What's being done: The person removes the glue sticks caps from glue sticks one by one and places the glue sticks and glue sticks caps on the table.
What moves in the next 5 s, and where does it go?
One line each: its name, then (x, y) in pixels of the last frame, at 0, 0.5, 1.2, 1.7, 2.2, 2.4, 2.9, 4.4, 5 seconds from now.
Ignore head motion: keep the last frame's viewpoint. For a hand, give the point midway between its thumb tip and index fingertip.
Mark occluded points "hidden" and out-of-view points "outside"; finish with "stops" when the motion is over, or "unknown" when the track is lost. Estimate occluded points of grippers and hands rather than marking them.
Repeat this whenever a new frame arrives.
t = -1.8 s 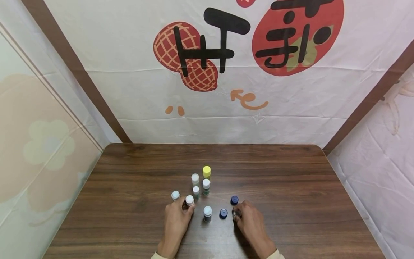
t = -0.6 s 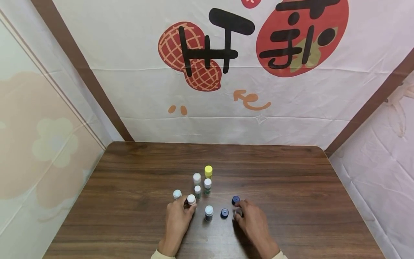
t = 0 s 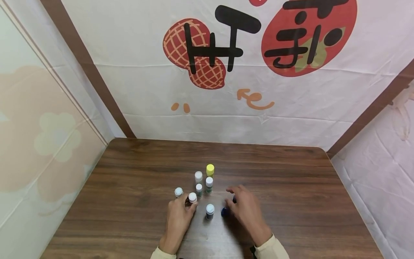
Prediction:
white glue stick cap: (209, 181) (209, 181) (209, 182) (211, 183) (215, 187) (217, 186) (218, 186) stops
left hand: (186, 201) (187, 201) (187, 200) (188, 200) (186, 202) (187, 202) (188, 198) (206, 186) (207, 185)
right hand: (219, 195) (207, 186) (199, 180) (201, 180) (206, 185) stops

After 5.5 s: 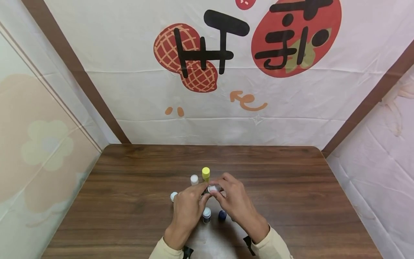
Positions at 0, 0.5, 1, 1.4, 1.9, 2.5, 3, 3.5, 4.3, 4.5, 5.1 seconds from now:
dark green and white glue stick: (206, 192) (203, 189) (197, 192) (195, 201) (196, 210) (195, 217) stops
white glue stick cap: (213, 189) (219, 185) (221, 190) (221, 195) (222, 199) (219, 201) (219, 202) (219, 203) hidden hidden hidden
left hand: (203, 189) (198, 187) (192, 190) (190, 200) (190, 209) (188, 216) (188, 218) stops
right hand: (201, 189) (208, 185) (210, 190) (212, 194) (215, 198) (213, 201) (212, 202) (212, 203) (212, 203) (212, 202) (203, 195)

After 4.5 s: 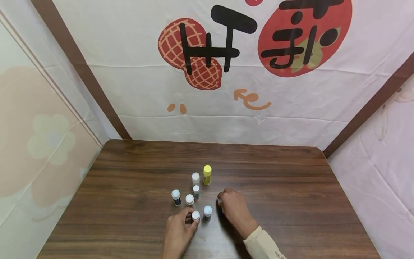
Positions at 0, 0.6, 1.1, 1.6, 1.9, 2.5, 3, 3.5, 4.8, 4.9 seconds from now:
slim teal glue stick: (196, 195) (196, 195) (196, 195) (196, 195) (196, 197) (198, 196) (201, 192) (207, 186) (202, 191) (202, 191)
small white glue stick cap: (196, 189) (196, 189) (196, 189) (196, 189) (195, 190) (198, 191) (206, 187) (215, 183) (212, 186) (212, 186)
left hand: (188, 218) (188, 218) (188, 218) (188, 218) (187, 218) (188, 217) (189, 218) (187, 215) (198, 190) (199, 189)
right hand: (213, 201) (204, 194) (195, 189) (187, 189) (185, 190) (189, 190) (194, 187) (204, 182) (202, 184) (202, 185)

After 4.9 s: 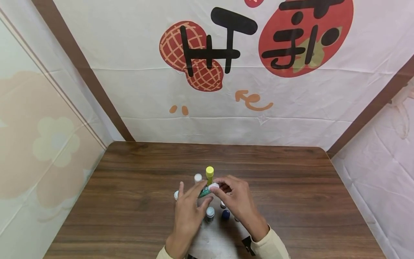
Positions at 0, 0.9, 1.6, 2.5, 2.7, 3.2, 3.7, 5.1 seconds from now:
slim teal glue stick: (204, 192) (205, 195) (204, 195) (193, 198) (191, 200) (185, 205) (184, 209) (188, 214)
small white glue stick cap: (213, 187) (214, 189) (215, 189) (238, 185) (244, 189) (251, 195) (256, 202) (246, 209)
left hand: (201, 190) (203, 192) (201, 193) (188, 195) (186, 198) (180, 203) (178, 208) (182, 213)
right hand: (203, 186) (202, 189) (203, 189) (227, 183) (233, 185) (240, 193) (246, 201) (236, 210)

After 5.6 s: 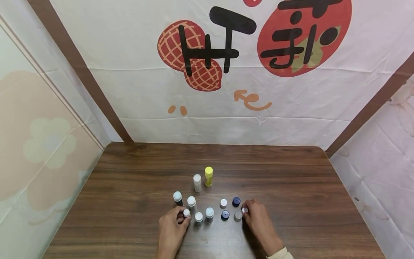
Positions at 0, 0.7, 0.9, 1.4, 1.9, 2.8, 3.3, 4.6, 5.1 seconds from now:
yellow glue stick: (208, 181) (208, 181) (208, 181) (208, 181) (208, 181) (208, 181) (214, 180) (215, 187) (212, 190)
yellow glue stick cap: (209, 171) (209, 171) (209, 171) (209, 171) (209, 171) (209, 173) (220, 172) (228, 181) (226, 184)
right hand: (235, 211) (237, 206) (235, 201) (220, 185) (206, 173) (199, 173) (208, 171) (216, 181) (214, 184)

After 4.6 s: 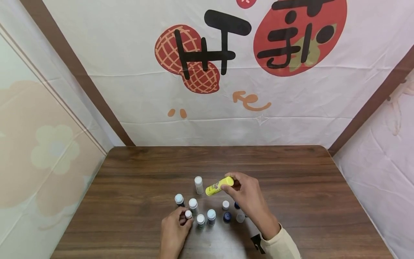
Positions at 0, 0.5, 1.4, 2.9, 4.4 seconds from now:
yellow glue stick: (215, 189) (211, 192) (205, 205) (182, 208) (174, 217)
yellow glue stick cap: (228, 182) (226, 185) (218, 195) (243, 185) (251, 200)
left hand: (182, 216) (178, 213) (204, 204) (177, 204) (168, 214)
right hand: (215, 182) (213, 186) (205, 196) (230, 183) (241, 200)

